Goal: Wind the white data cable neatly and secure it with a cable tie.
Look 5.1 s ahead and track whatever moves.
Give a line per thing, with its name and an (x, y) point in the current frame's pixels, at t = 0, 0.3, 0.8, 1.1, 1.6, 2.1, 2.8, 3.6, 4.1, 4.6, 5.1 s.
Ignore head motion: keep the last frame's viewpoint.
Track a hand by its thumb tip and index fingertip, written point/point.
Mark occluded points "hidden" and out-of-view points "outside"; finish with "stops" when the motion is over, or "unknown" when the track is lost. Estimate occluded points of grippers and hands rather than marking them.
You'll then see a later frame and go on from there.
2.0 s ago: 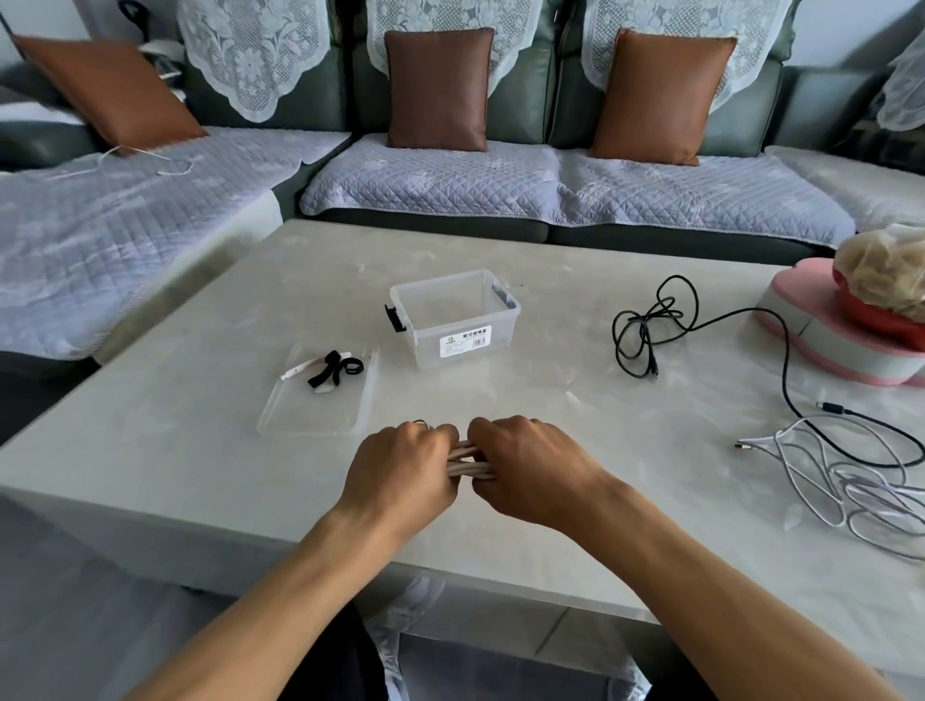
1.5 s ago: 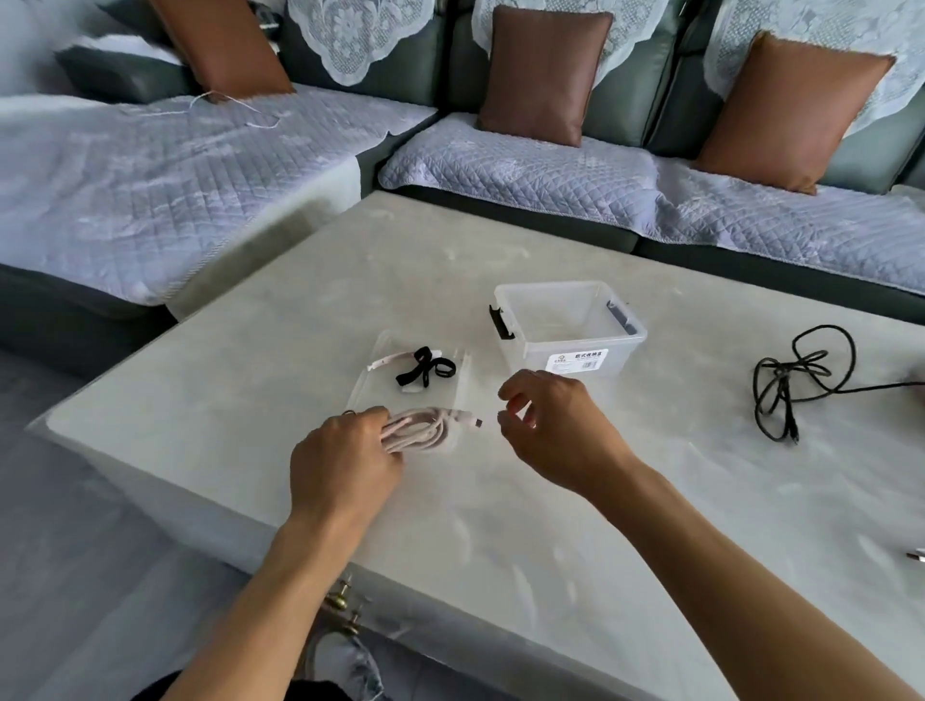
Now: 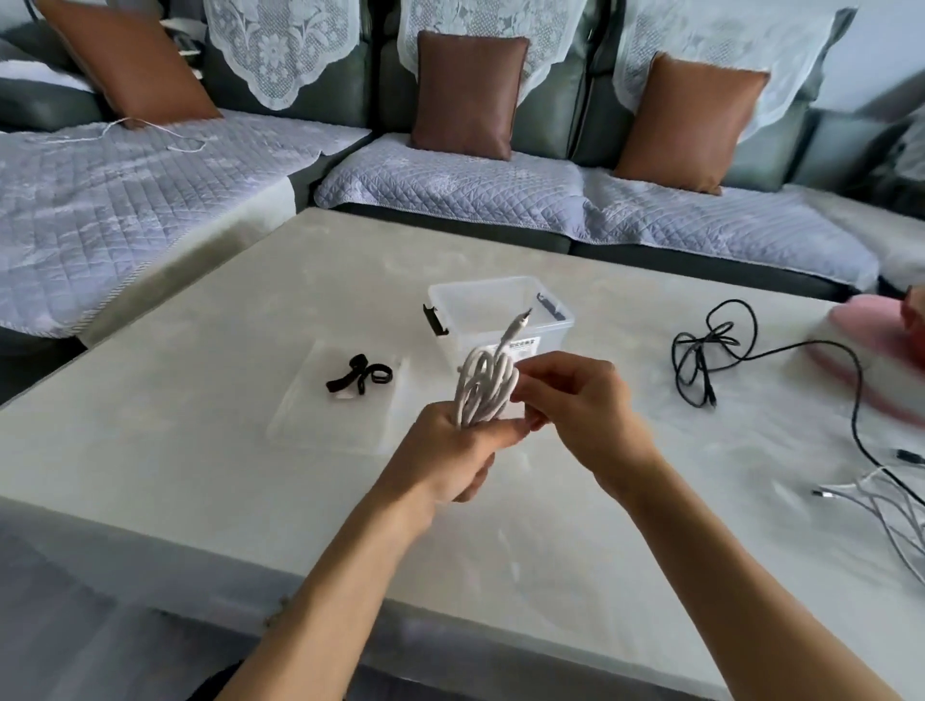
coiled white data cable: (481, 397) (600, 425) (647, 436) (640, 447) (632, 451) (638, 448) (629, 454) (672, 503) (648, 510) (629, 522) (633, 534)
pale pink cable tie: hidden (563, 411) (666, 470) (662, 483) (645, 481) (640, 487) (637, 497) (667, 479) (666, 493) (650, 499) (654, 517)
left hand: (527, 425)/(483, 439) (634, 468)/(630, 461) (654, 467)/(666, 465) (626, 465)/(623, 459) (611, 473)/(605, 471) (615, 502)/(621, 492) (601, 499)/(612, 497) (637, 486)/(635, 479) (655, 519)/(654, 540) (632, 498)/(642, 508) (631, 512)/(647, 515)
right hand: (512, 385)/(507, 388) (624, 439)/(612, 444) (674, 479)/(673, 471) (695, 500)/(689, 491) (678, 505)/(653, 480) (659, 495)/(650, 484) (668, 504)/(662, 503) (680, 482)/(676, 484) (668, 494)/(664, 493) (661, 491)/(653, 493) (663, 513)/(662, 513)

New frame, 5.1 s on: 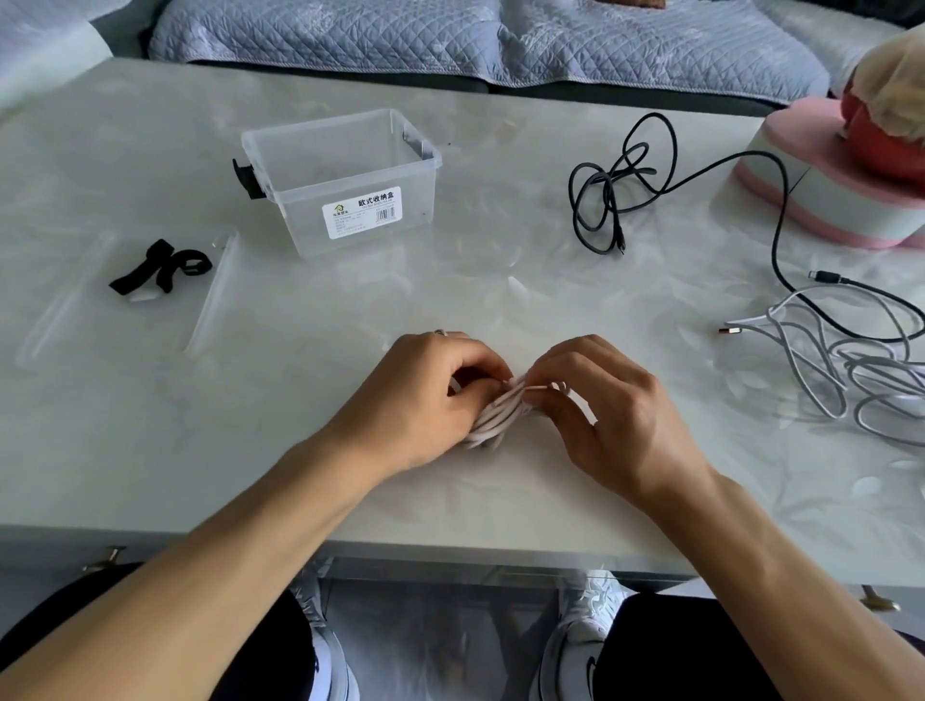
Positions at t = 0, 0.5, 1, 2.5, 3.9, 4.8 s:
coiled white data cable: (500, 409) (527, 421) (515, 438) (527, 440) (525, 444) (530, 427)
pale pink cable tie: (525, 386) (536, 408) (529, 398) hidden (531, 421) (536, 418)
left hand: (498, 384)/(515, 385) (519, 408)/(536, 409) (510, 402)/(529, 402) (530, 408)/(543, 392) (517, 420)/(524, 418) (502, 412)/(525, 412)
right hand: (533, 379)/(535, 380) (548, 400)/(543, 394) (526, 402)/(541, 394) (557, 414)/(551, 409) (546, 420)/(530, 416) (547, 419)/(536, 403)

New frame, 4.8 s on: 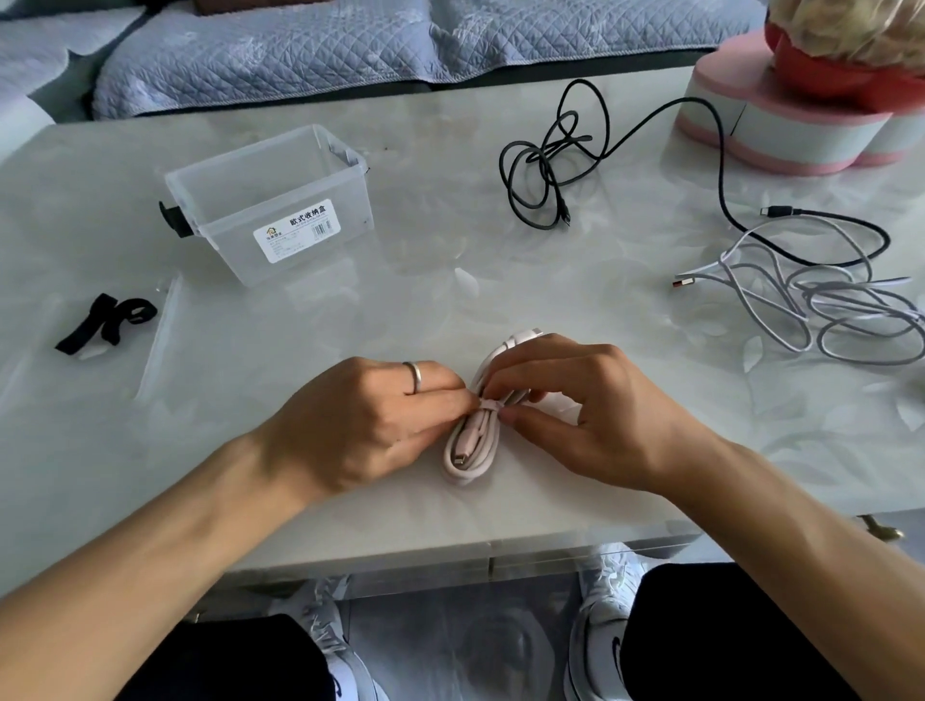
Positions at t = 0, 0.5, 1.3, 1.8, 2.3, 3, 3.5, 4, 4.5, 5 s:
coiled white data cable: (483, 415) (479, 421) (479, 443) (479, 446) (478, 448) (476, 448) (473, 447) (473, 454) (481, 447) (491, 441)
pale pink cable tie: (487, 405) (480, 403) (489, 416) (482, 443) (479, 439) (477, 436) (490, 441) (494, 439) (503, 423) (505, 410)
left hand: (450, 404)/(474, 400) (457, 403)/(472, 395) (489, 422)/(493, 411) (481, 467)/(496, 436) (493, 451)/(485, 428) (487, 463)/(451, 405) (489, 455)/(485, 432) (469, 431)/(488, 422) (477, 421)/(491, 418) (494, 410)/(499, 408)
right hand: (500, 404)/(488, 389) (488, 395)/(480, 393) (490, 411)/(491, 410) (481, 444)/(486, 432) (481, 439)/(492, 441) (486, 442)/(476, 428) (502, 429)/(492, 428) (504, 441)/(496, 434) (509, 421)/(500, 413) (501, 388)/(502, 399)

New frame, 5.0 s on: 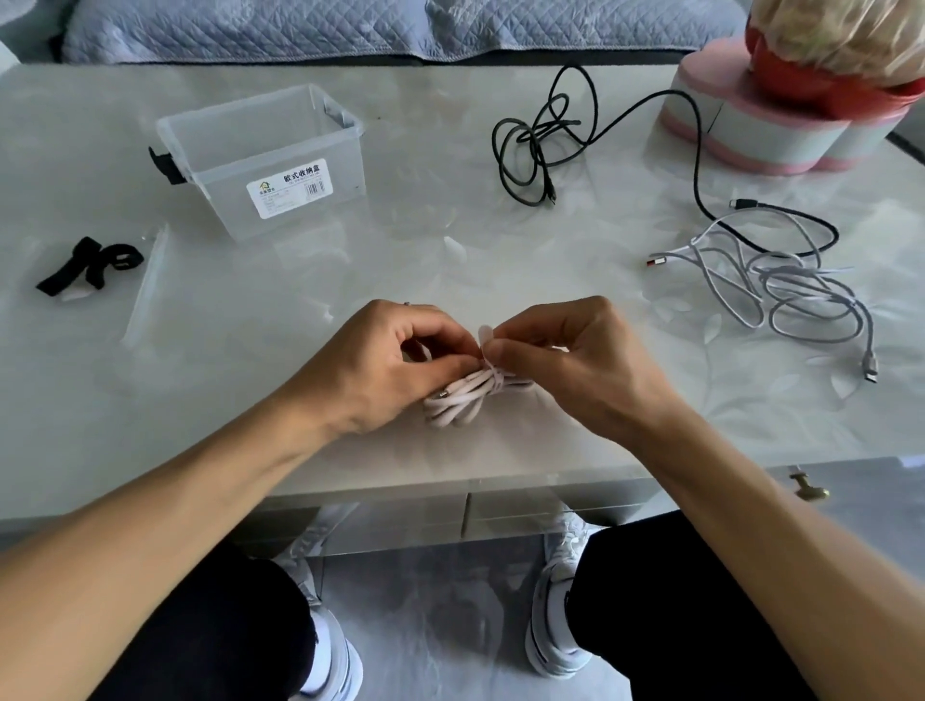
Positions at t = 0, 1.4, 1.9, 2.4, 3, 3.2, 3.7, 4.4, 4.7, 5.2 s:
coiled white data cable: (474, 389) (504, 409) (506, 407) (511, 408) (504, 404) (509, 409) (545, 411) (538, 408) (546, 410) (559, 397)
pale pink cable tie: (488, 361) (511, 408) (513, 421) (541, 419) (513, 397) (517, 405) (567, 391) (549, 393) (564, 404) (570, 415)
left hand: (478, 362)/(483, 359) (501, 399)/(504, 392) (493, 394)/(498, 388) (496, 394)/(493, 392) (479, 399)/(481, 399) (497, 398)/(497, 391) (541, 392)/(528, 393) (533, 385)/(529, 383) (549, 396)/(547, 392) (542, 402)/(547, 404)
right hand: (486, 340)/(486, 351) (516, 432)/(546, 417) (512, 431)/(519, 429) (561, 413)/(550, 435) (523, 398)/(529, 391) (533, 399)/(546, 387) (578, 402)/(559, 389) (553, 409)/(538, 399) (562, 418)/(566, 392) (573, 413)/(595, 390)

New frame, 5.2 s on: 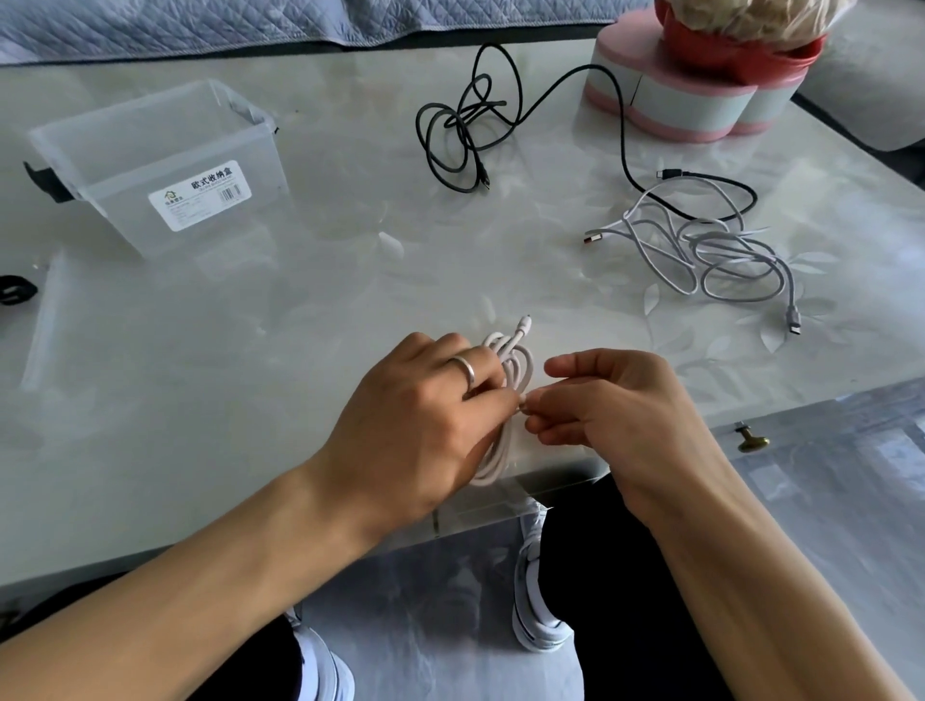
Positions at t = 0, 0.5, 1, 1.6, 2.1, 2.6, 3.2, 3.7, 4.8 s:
coiled white data cable: (509, 387) (525, 350) (528, 372) (497, 401) (490, 392) (482, 403) (478, 401) (476, 397) (449, 342)
pale pink cable tie: (522, 403) (537, 405) (532, 400) (512, 402) (503, 399) (493, 391) (488, 388) (482, 383) (453, 324)
left hand: (493, 395)/(498, 395) (507, 405)/(505, 409) (504, 403)/(498, 411) (502, 402)/(512, 387) (503, 404)/(513, 395) (487, 384)/(488, 379) (482, 381)/(484, 373) (477, 379)/(481, 370) (462, 368)/(445, 307)
right hand: (524, 402)/(543, 375) (544, 402)/(559, 373) (543, 403)/(543, 380) (516, 410)/(528, 384) (505, 400)/(513, 381) (495, 392)/(507, 378) (491, 390)/(489, 385) (486, 385)/(486, 380) (467, 331)/(467, 324)

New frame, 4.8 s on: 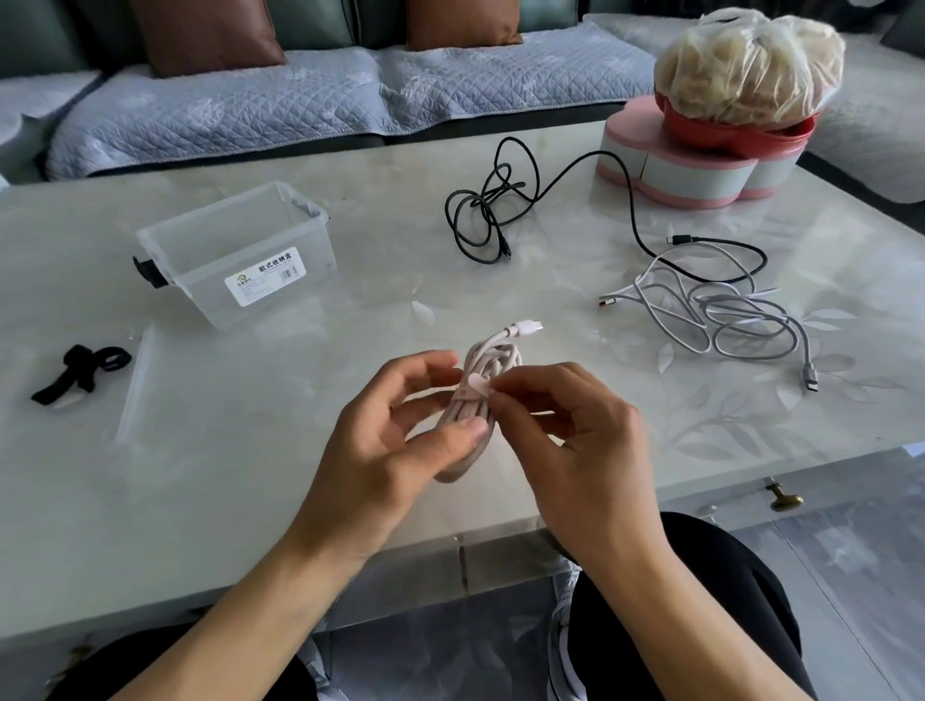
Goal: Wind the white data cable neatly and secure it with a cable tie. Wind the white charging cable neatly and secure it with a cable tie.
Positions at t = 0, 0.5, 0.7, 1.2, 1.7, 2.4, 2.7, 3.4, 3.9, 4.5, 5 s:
coiled white data cable: (471, 403) (397, 397) (359, 386) (357, 364) (322, 336) (291, 305) (205, 203) (252, 247) (266, 244) (266, 245) (232, 258)
pale pink cable tie: (474, 387) (396, 398) (360, 386) (359, 362) (327, 331) (294, 301) (202, 198) (238, 237) hidden hidden (232, 245)
left hand: (482, 427)/(468, 373) (380, 445)/(389, 368) (327, 418)/(337, 350) (325, 386)/(327, 338) (278, 333)/(261, 310) (234, 315)/(231, 285) (145, 214)/(143, 190) (210, 250)/(204, 232) (227, 239)/(234, 236) (239, 246)/(248, 233) (355, 255)/(361, 259)
right hand: (487, 394)/(487, 388) (445, 386)/(438, 327) (452, 372)/(438, 366) (409, 341)/(394, 333) (368, 315)/(362, 332) (343, 254)/(332, 275) (327, 201)/(318, 208) (321, 238)/(308, 220) (319, 256)/(312, 249) (326, 258)/(315, 249) (465, 298)/(453, 292)

